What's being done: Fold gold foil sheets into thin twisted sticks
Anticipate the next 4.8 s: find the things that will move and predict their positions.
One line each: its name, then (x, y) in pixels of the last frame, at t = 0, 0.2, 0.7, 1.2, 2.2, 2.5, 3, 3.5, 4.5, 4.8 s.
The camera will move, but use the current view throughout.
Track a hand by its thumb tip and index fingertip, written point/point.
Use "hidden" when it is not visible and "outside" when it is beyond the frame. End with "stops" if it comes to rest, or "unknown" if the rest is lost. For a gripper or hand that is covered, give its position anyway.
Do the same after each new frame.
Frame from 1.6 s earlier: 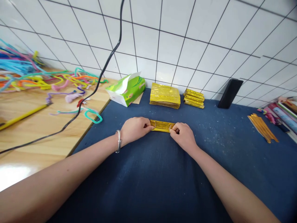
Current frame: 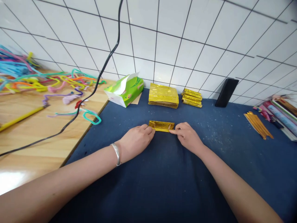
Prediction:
folded gold foil sheet: (161, 126) (161, 126) (162, 126) (158, 132) (158, 137) (159, 137) (160, 134) stops
left hand: (148, 136)/(155, 134) (149, 136)/(155, 134) (151, 136)/(153, 134) (158, 137)/(157, 127) (156, 136)/(157, 137) (149, 139)/(153, 142) (150, 139)/(151, 141) unknown
right hand: (179, 132)/(168, 132) (180, 132)/(169, 132) (179, 133)/(169, 134) (162, 157)/(152, 156) (170, 136)/(164, 132) (170, 136)/(165, 133) (171, 136)/(165, 132) (171, 136)/(165, 132) (172, 132)/(172, 136) (171, 132)/(173, 136)

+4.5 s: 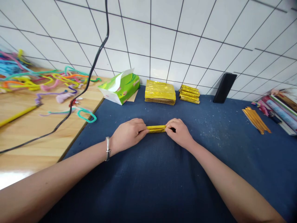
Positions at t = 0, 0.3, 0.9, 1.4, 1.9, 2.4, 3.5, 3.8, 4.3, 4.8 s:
left hand: (147, 131)/(146, 132) (148, 129)/(143, 133) (148, 130)/(142, 132) (147, 129)/(150, 127) (147, 130)/(150, 131) (146, 135)/(150, 132) (145, 135)/(145, 135) (146, 134)/(146, 135) (147, 128)/(145, 130) (147, 128)/(143, 128)
right hand: (168, 129)/(168, 132) (167, 129)/(169, 132) (167, 129)/(171, 130) (169, 128)/(165, 126) (169, 128)/(166, 128) (168, 132)/(165, 129) (169, 132)/(165, 132) (170, 131)/(166, 132) (169, 128)/(167, 130) (168, 127)/(168, 129)

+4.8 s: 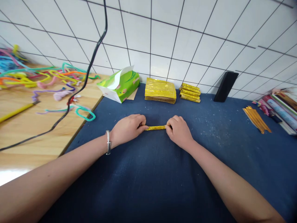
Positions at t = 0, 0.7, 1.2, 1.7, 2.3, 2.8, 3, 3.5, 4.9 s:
folded gold foil sheet: (156, 128) (156, 130) (160, 133) (170, 138) (184, 130) (181, 135) (182, 134) (182, 137) (184, 136)
left hand: (147, 127)/(143, 127) (147, 132)/(144, 133) (157, 137)/(157, 133) (165, 139)/(163, 140) (178, 130)/(180, 130) (180, 136)/(177, 134) (179, 135)/(179, 134) (179, 136)/(180, 135) (179, 135)/(176, 133)
right hand: (168, 126)/(169, 128) (167, 129)/(167, 129) (170, 133)/(167, 133) (175, 141)/(175, 142) (190, 136)/(187, 132) (187, 138)/(185, 137) (188, 138)/(185, 136) (187, 139)/(186, 140) (187, 140)/(191, 140)

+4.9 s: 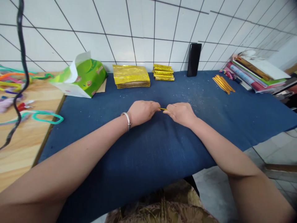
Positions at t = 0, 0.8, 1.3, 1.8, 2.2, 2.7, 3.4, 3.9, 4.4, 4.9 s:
folded gold foil sheet: (163, 110) (162, 111) (162, 107) (163, 112) (165, 107) (168, 106) (165, 110) (164, 112) (166, 114) (167, 112)
left hand: (158, 110)/(157, 110) (156, 113)/(158, 113) (153, 108)/(154, 107) (160, 115)/(156, 114) (158, 110)/(153, 111) (161, 110)/(159, 114) (161, 111)/(162, 110) (162, 114)/(160, 112) (163, 116)/(159, 117) (159, 114)/(157, 116)
right hand: (166, 112)/(171, 112) (164, 113)/(165, 114) (170, 110)/(170, 111) (170, 112)/(170, 113) (174, 108)/(176, 110) (170, 110)/(169, 105) (169, 112)/(168, 112) (170, 113)/(170, 115) (174, 112)/(174, 116) (173, 114)/(178, 114)

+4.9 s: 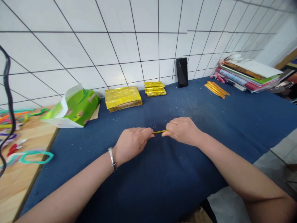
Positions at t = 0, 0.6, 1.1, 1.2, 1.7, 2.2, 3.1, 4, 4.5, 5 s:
folded gold foil sheet: (159, 132) (157, 127) (157, 126) (156, 125) (174, 114) (168, 122) (166, 126) (160, 129) (157, 128) (156, 125)
left hand: (151, 135)/(149, 138) (143, 132)/(148, 128) (146, 131)/(137, 133) (145, 130)/(137, 134) (167, 138)/(164, 149) (164, 134)/(166, 143) (164, 135)/(169, 139) (148, 134)/(158, 130) (144, 131)/(151, 127) (144, 129)/(145, 128)
right hand: (164, 135)/(171, 132) (168, 127)/(171, 129) (167, 126)/(177, 129) (169, 123)/(178, 126) (171, 115)/(166, 121) (165, 126)/(157, 128) (173, 115)/(167, 119) (168, 130)/(163, 131) (168, 128)/(165, 129) (170, 125)/(165, 125)

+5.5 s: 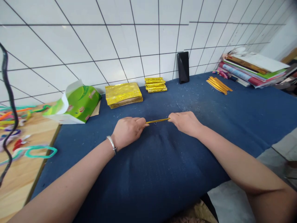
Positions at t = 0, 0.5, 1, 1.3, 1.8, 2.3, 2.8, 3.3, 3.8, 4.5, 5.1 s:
folded gold foil sheet: (157, 121) (158, 121) (160, 128) (159, 125) (159, 124) (160, 122) (161, 120) (160, 115) (166, 99) (157, 111) (158, 111)
left hand: (147, 125)/(140, 127) (147, 128)/(142, 130) (156, 131)/(151, 133) (151, 128)/(146, 129) (153, 129)/(155, 127) (150, 127)/(151, 124) (145, 128)/(153, 123) (150, 123)/(145, 124) (164, 112)/(159, 118) (156, 104)/(153, 107) (156, 106)/(155, 98)
right hand: (170, 120)/(173, 121) (169, 121)/(175, 122) (164, 126)/(166, 127) (168, 123)/(170, 124) (167, 125)/(164, 125) (168, 121)/(171, 122) (173, 117)/(171, 118) (172, 112)/(176, 114) (166, 97)/(165, 104) (158, 111)/(157, 115) (161, 109)/(158, 107)

